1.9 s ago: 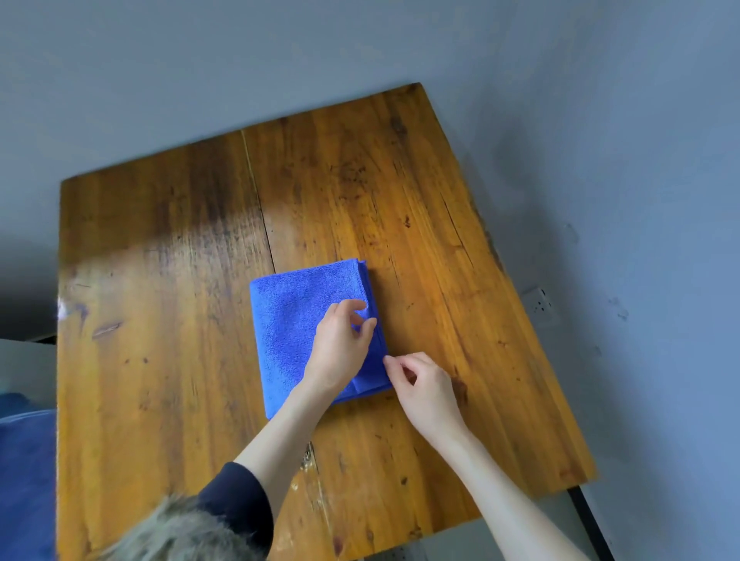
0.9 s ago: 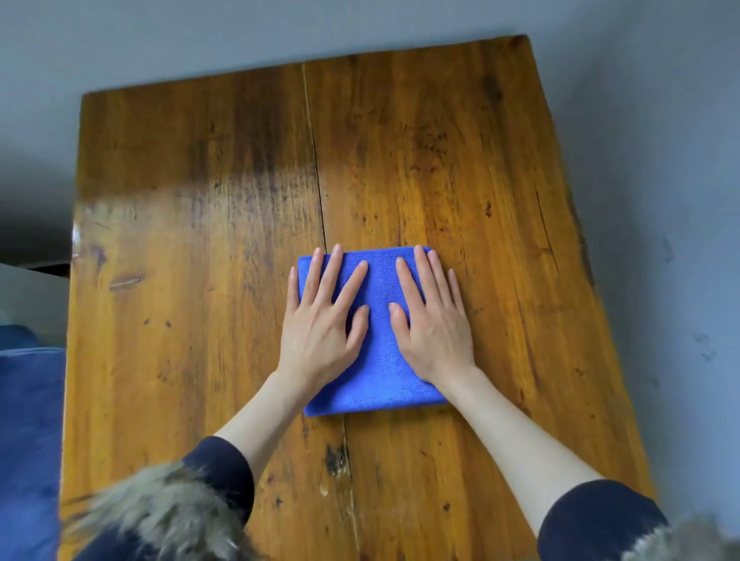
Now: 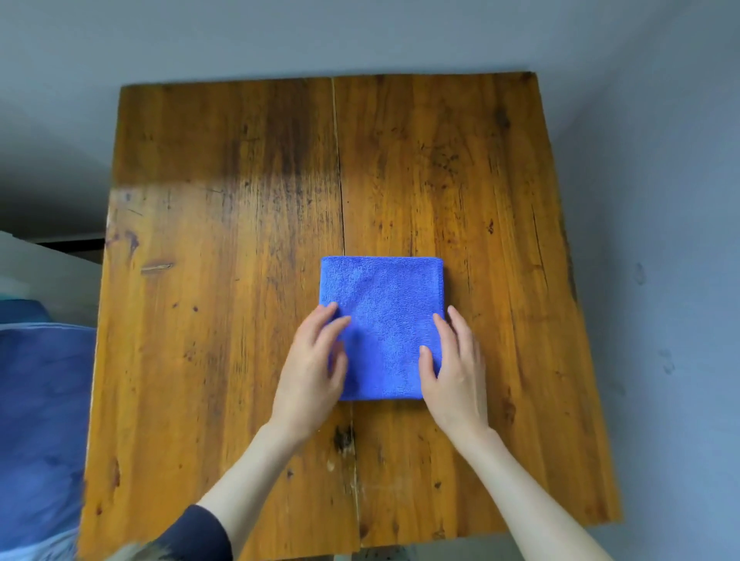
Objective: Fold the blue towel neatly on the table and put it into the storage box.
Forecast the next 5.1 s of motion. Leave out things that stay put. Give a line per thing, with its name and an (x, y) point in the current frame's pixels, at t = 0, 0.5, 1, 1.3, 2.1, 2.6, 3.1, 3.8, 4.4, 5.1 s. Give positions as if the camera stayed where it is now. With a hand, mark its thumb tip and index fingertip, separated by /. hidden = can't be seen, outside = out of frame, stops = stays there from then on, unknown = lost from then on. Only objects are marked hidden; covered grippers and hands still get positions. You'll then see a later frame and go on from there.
blue towel: (382, 327) (385, 331) (374, 383) (250, 488) outside outside outside outside outside outside
left hand: (337, 345)/(347, 318) (338, 329)/(323, 310) (319, 395)/(313, 375) (188, 519)/(171, 493) outside outside outside outside outside outside
right hand: (425, 348)/(435, 316) (431, 318)/(445, 315) (412, 356)/(418, 347) (305, 431)/(307, 414) outside outside outside outside outside outside

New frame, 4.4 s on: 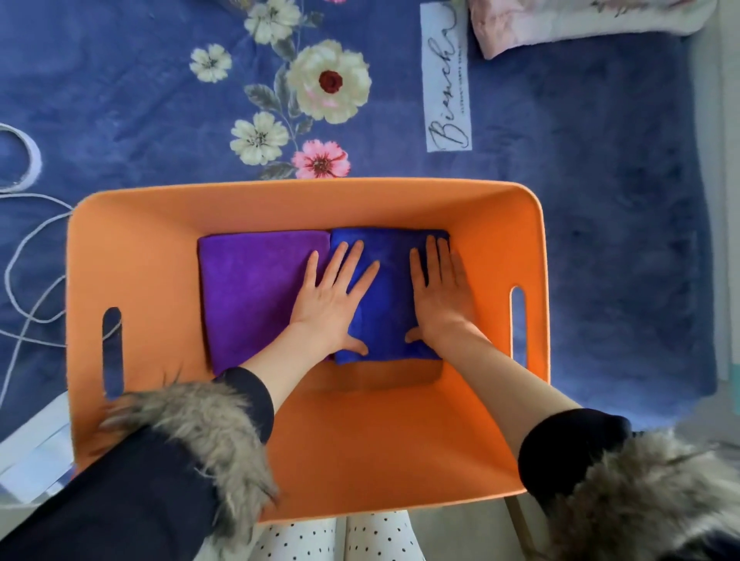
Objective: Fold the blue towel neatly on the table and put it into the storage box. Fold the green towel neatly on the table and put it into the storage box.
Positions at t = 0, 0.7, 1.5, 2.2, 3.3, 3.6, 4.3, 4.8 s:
blue towel: (388, 295) (372, 313) stops
left hand: (372, 346)/(373, 254) (450, 397)/(452, 306) unknown
right hand: (405, 330)/(417, 244) (701, 440)/outside unknown

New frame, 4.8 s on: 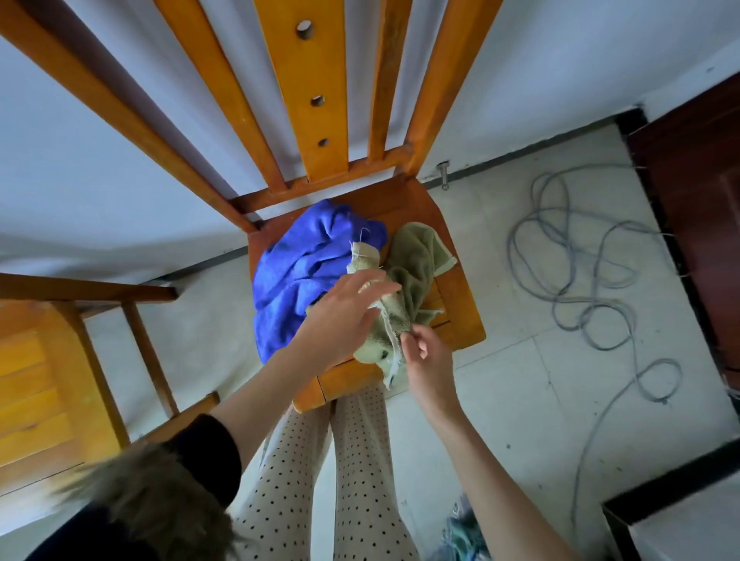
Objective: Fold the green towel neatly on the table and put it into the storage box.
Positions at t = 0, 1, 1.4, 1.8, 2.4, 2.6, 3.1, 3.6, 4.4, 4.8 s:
green striped towel: (400, 301) (518, 216) hidden hidden hidden hidden hidden hidden hidden outside

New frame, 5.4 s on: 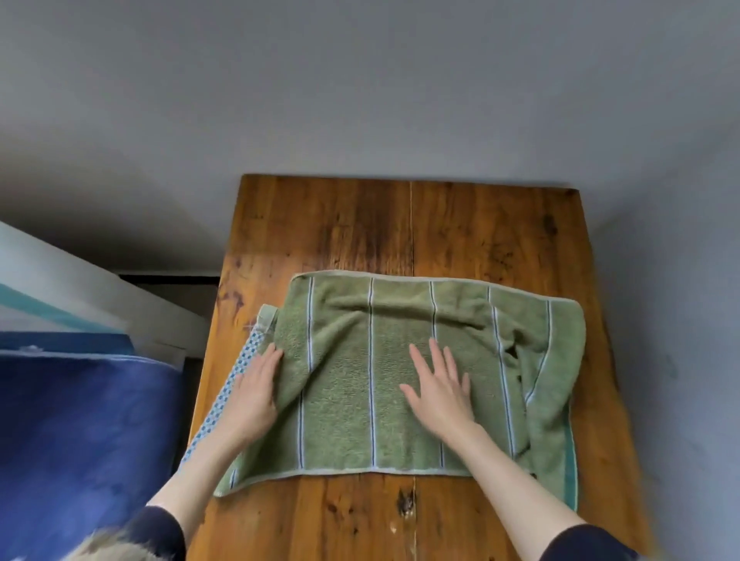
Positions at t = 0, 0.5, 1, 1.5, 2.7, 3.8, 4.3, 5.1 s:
green striped towel: (399, 376) (380, 378) (372, 372) (372, 371) (422, 371) (444, 373) (443, 370) (434, 381)
left hand: (271, 386)/(278, 346) (231, 364)/(231, 335) (282, 314)/(269, 274) (320, 304)/(318, 273) (550, 402)/(538, 353) (559, 360)/(572, 323) (605, 379)/(608, 341) (594, 452)/(587, 413)
right hand: (401, 380)/(413, 339) (397, 414)/(419, 356) (391, 411)/(416, 350) (388, 407)/(408, 351) (605, 366)/(602, 362) (617, 331)/(614, 335) (615, 405)/(613, 409) (631, 443)/(635, 451)

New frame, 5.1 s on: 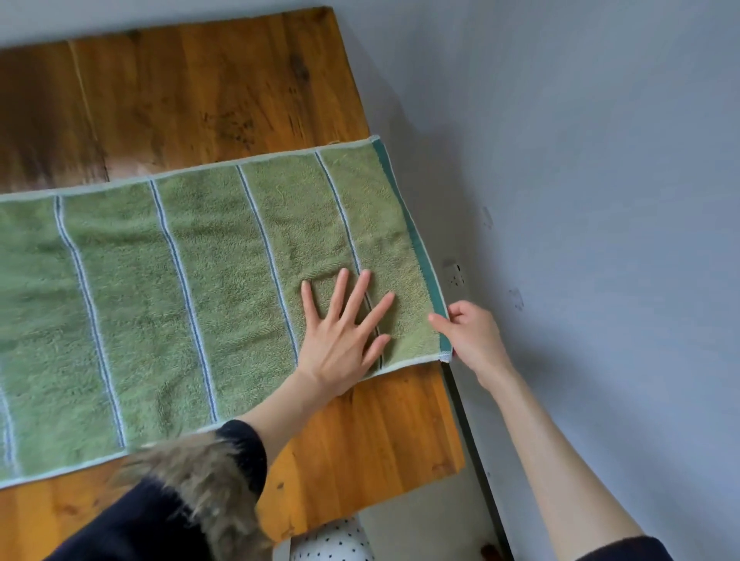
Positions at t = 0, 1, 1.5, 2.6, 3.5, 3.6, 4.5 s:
green striped towel: (150, 318) (139, 315) (78, 330) outside (119, 411) (129, 426) (124, 447)
left hand: (387, 335)/(384, 293) (329, 333)/(334, 344) (201, 364)/(204, 375) outside outside outside outside
right hand: (426, 312)/(433, 318) (396, 167)/(394, 190) (266, 178)/(269, 183) outside (193, 410)/(231, 380) (200, 421)/(243, 399) (239, 310)/(264, 299)

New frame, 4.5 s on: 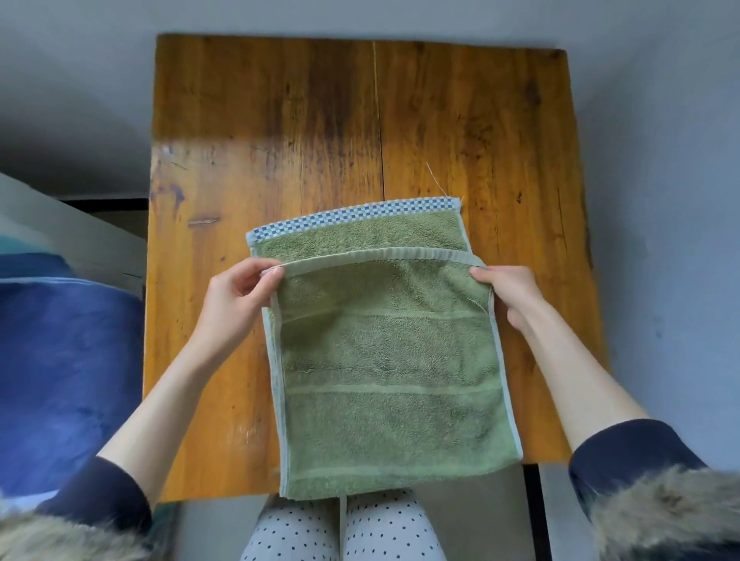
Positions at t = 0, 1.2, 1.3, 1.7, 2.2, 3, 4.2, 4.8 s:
green striped towel: (385, 353) (383, 336) (382, 335) (383, 337) (341, 187) (333, 47) (361, 4) (364, 211)
left hand: (279, 268)/(288, 268) (264, 235)/(257, 238) (267, 237)/(261, 238) (252, 243)/(244, 249) outside unknown
right hand: (466, 271)/(474, 269) (444, 201)/(446, 201) (441, 202)/(444, 201) (457, 208)/(458, 208) (688, 17)/(686, 19) unknown

